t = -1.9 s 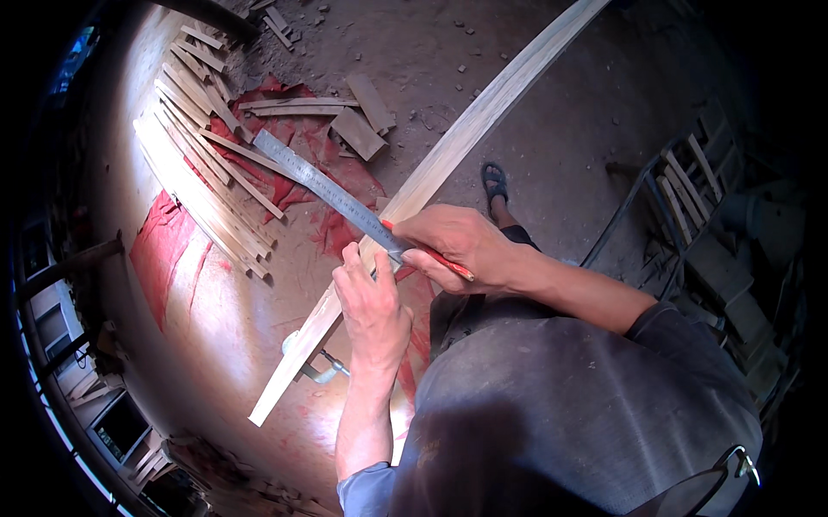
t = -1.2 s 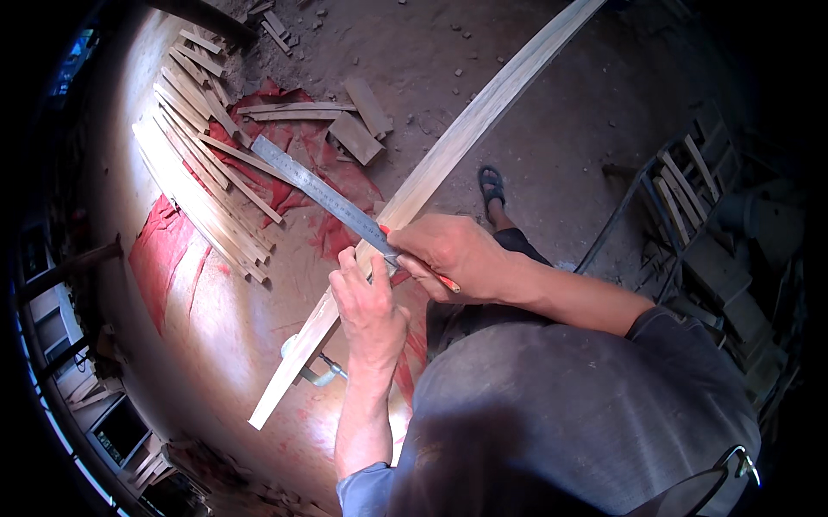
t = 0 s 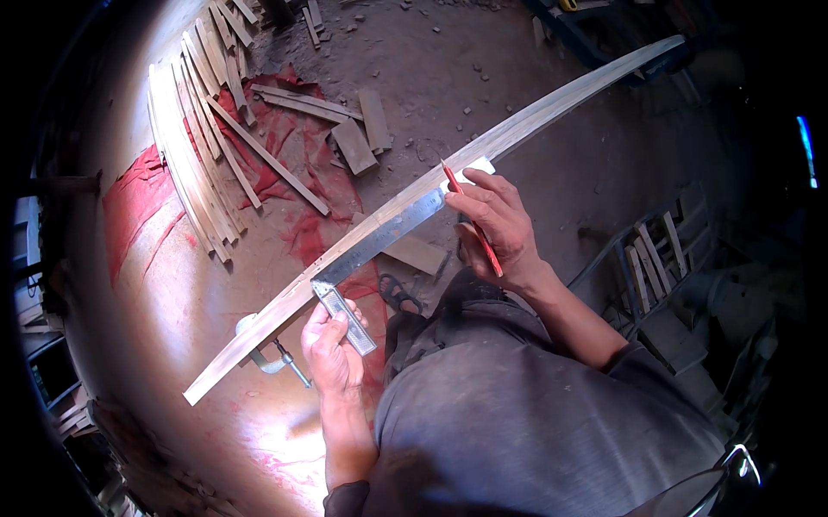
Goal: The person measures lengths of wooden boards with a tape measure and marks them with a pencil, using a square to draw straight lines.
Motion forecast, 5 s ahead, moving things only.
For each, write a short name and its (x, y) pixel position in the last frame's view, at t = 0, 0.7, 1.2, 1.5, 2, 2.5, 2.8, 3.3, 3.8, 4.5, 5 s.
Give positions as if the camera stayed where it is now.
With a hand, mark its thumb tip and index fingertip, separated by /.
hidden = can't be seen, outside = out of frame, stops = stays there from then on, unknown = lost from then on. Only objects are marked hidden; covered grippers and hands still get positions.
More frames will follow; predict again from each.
metal try square: (388, 233) (384, 234) (382, 235) (377, 240) (369, 246) (368, 249) (369, 247) (370, 245) (370, 245) (370, 243) (388, 229)
red pencil: (472, 220) (465, 193) (467, 192) (459, 199) (451, 204) (451, 205) (452, 203) (453, 204) (454, 203) (451, 202) (483, 180)
left hand: (342, 316)/(343, 300) (329, 283)/(339, 291) (326, 280)/(336, 287) (316, 287)/(328, 294) (311, 293)/(325, 301) (314, 294)/(325, 301) (316, 293)/(328, 300) (314, 291)/(326, 299) (314, 290)/(326, 302) (306, 292)/(324, 300) (339, 276)/(358, 280)
right hand: (466, 225)/(453, 202) (456, 193)/(446, 176) (455, 194)/(447, 176) (451, 204)/(438, 185) (441, 209)/(428, 192) (441, 208)/(428, 192) (441, 206)/(430, 190) (442, 206)/(430, 191) (443, 206)/(428, 190) (440, 205)/(427, 189) (470, 182)/(459, 165)

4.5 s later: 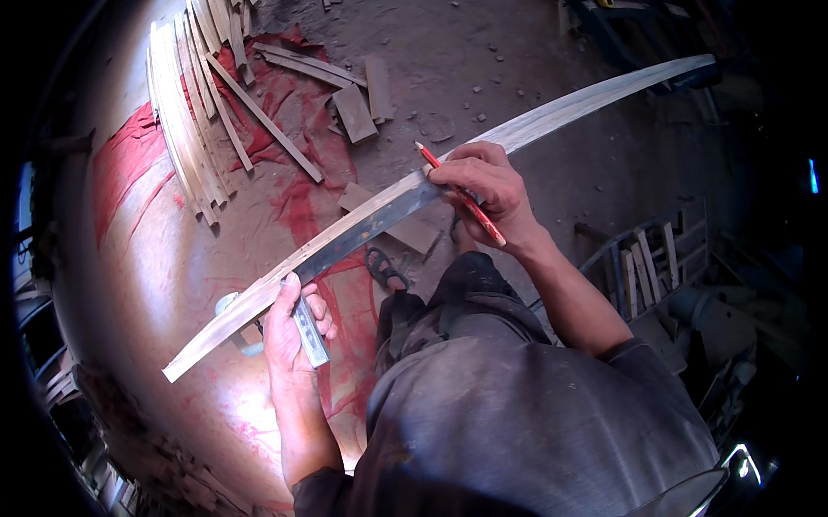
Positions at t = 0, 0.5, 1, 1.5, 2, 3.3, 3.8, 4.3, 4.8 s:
metal try square: (365, 230) (386, 216) (398, 208) (406, 202) (415, 199) stops
red pencil: (461, 194) (498, 173) (511, 168) (517, 165) (463, 196) (469, 192) (467, 193) (467, 194) (473, 190)
left hand: (291, 277)/(309, 286) (327, 262)/(348, 267) (345, 250)/(359, 257) (356, 242)/(369, 252) (368, 238)/(379, 251) stops
right hand: (447, 195)/(436, 177) (483, 173)/(474, 154) (495, 167)/(487, 148) (500, 166)/(491, 146) (452, 195)/(438, 179) (456, 194)/(441, 176) stops

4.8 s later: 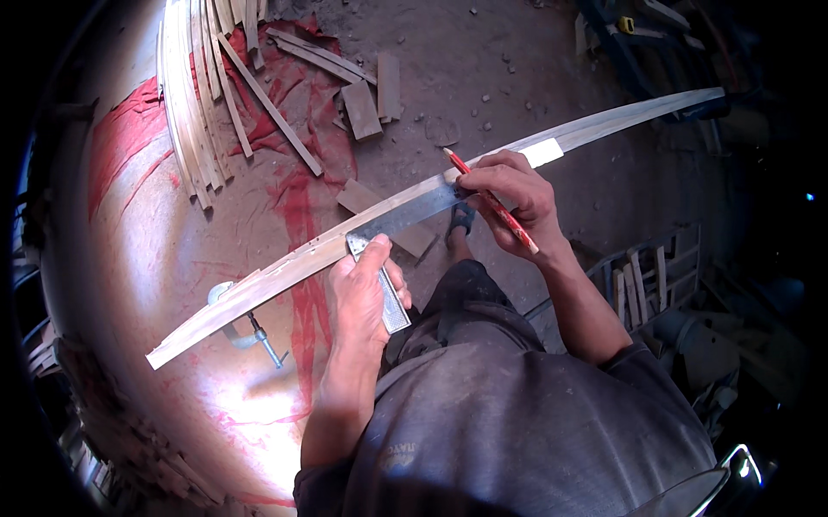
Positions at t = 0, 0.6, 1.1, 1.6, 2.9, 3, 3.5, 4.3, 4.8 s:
metal try square: (432, 202) (425, 205) (422, 207) (421, 206) (429, 203) (429, 203) (430, 202) (435, 227) (415, 233)
red pencil: (492, 200) (480, 138) (475, 145) (476, 145) (481, 209) (482, 209) (484, 209) (501, 235) (480, 302)
left hand: (380, 236)/(387, 250) (376, 236)/(385, 248) (376, 235)/(385, 248) (376, 237)/(386, 249) (376, 238)/(385, 251) (376, 237)/(386, 250) (376, 236)/(386, 248) (364, 277)/(376, 271) (354, 207)/(342, 178)
right hand: (471, 198)/(465, 181) (433, 172)/(440, 178) (429, 178)/(434, 182) (428, 178)/(434, 182) (461, 203)/(455, 187) (461, 202)/(456, 188) (459, 201)/(457, 192) (480, 228)/(481, 216) (459, 307)/(472, 297)

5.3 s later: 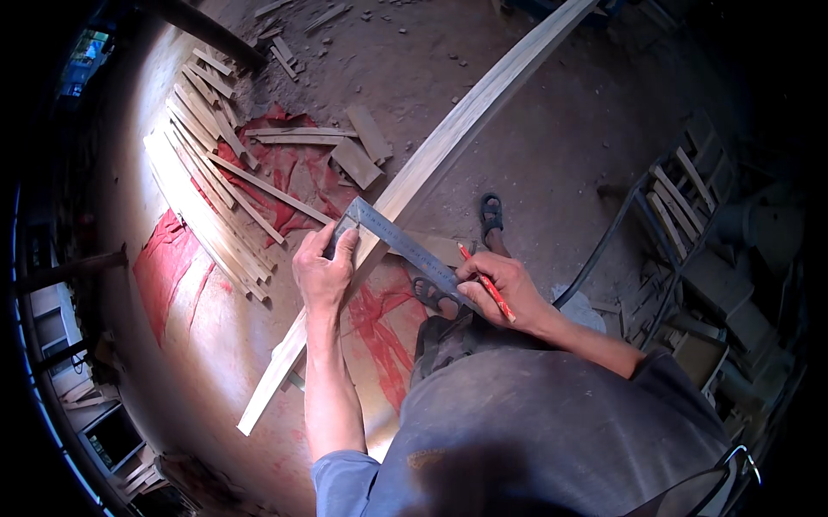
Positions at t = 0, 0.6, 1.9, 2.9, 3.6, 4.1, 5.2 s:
metal try square: (408, 248) (409, 249) (410, 247) (533, 75) outside outside outside
red pencil: (486, 282) (468, 256) (458, 264) (664, 138) (676, 99) (651, 20) hidden
left hand: (353, 232)/(336, 222) (356, 234)/(339, 225) (354, 232)/(338, 225) (445, 51)/(435, 61) (500, 5)/(494, 0) (521, 5)/(512, 3) outside
right hand: (466, 289)/(468, 279) (446, 256)/(443, 239) (442, 266)/(438, 253) (647, 146)/(659, 127) (666, 99)/(667, 91) (647, 22)/(643, 14) unknown

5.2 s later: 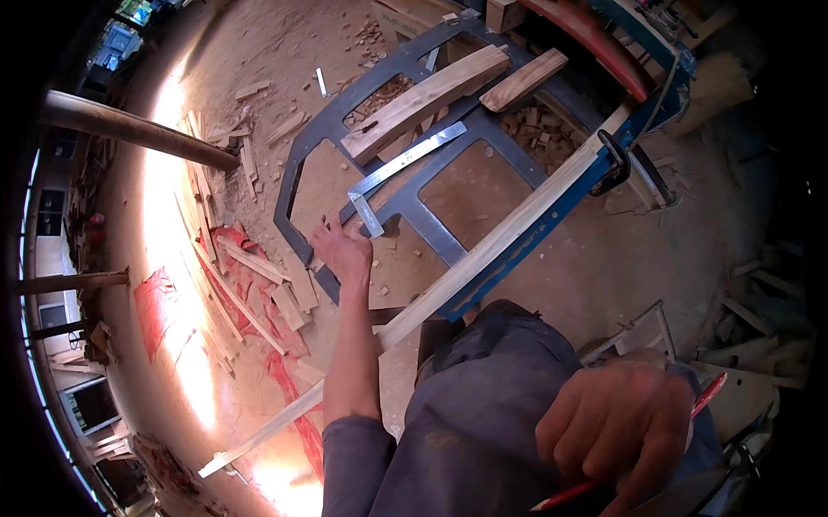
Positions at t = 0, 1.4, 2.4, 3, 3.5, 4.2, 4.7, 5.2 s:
red pencil: (634, 452) (542, 473) (577, 487) (435, 345) (390, 379) (352, 396) (329, 406) (331, 404)
yellow tape measure: hidden (320, 269) (348, 330) (385, 363) (359, 400) (267, 467) (245, 457) (250, 447)
left hand: (353, 232)/(337, 214) (311, 267)/(303, 249) (326, 324)/(329, 302) (381, 371)/(370, 330) (367, 402)/(354, 366) (270, 463)/(268, 459) (256, 446)/(255, 444) (260, 439)/(261, 438)
right hand: (626, 492)/(595, 513) outside outside (412, 344)/(399, 338) (369, 397)/(377, 393) (399, 321)/(403, 322) (332, 397)/(308, 393) (331, 396)/(316, 393)

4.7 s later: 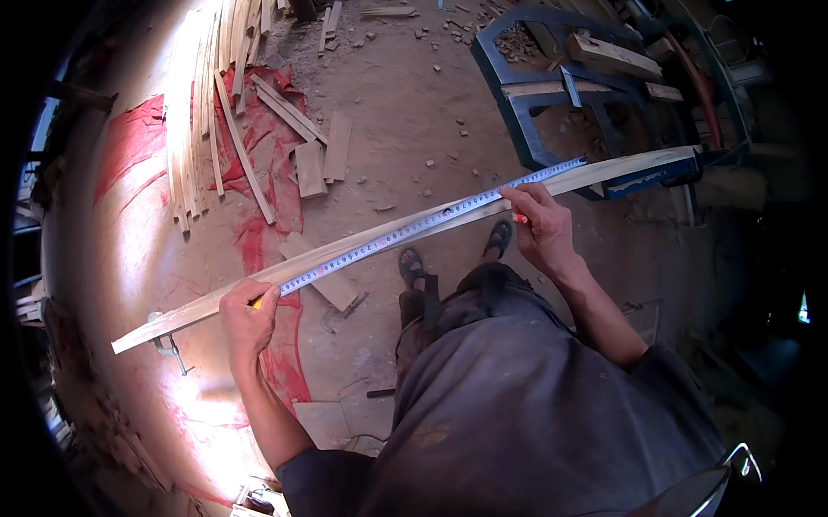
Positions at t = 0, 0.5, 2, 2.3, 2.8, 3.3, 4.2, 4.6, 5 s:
red pencil: (520, 218) (501, 225) (551, 204) (550, 203) (540, 206) (530, 211) hidden hidden hidden
yellow tape measure: (260, 301) (273, 285) (207, 309) (208, 310) (213, 309) (306, 272) (209, 308) stops
left hand: (273, 292)/(270, 289) (291, 279)/(288, 279) (226, 301)/(219, 302) (224, 302)/(217, 301) (221, 300)/(214, 298) (285, 266)/(278, 267) (228, 301)/(220, 299) stops
right hand: (521, 210)/(506, 190) (503, 216)/(490, 203) (547, 190)/(544, 187) (546, 190)/(542, 188) (544, 198)/(539, 194) (540, 207)/(541, 200) (569, 184)/(560, 177) (528, 195)/(518, 190) (528, 197)/(517, 192)

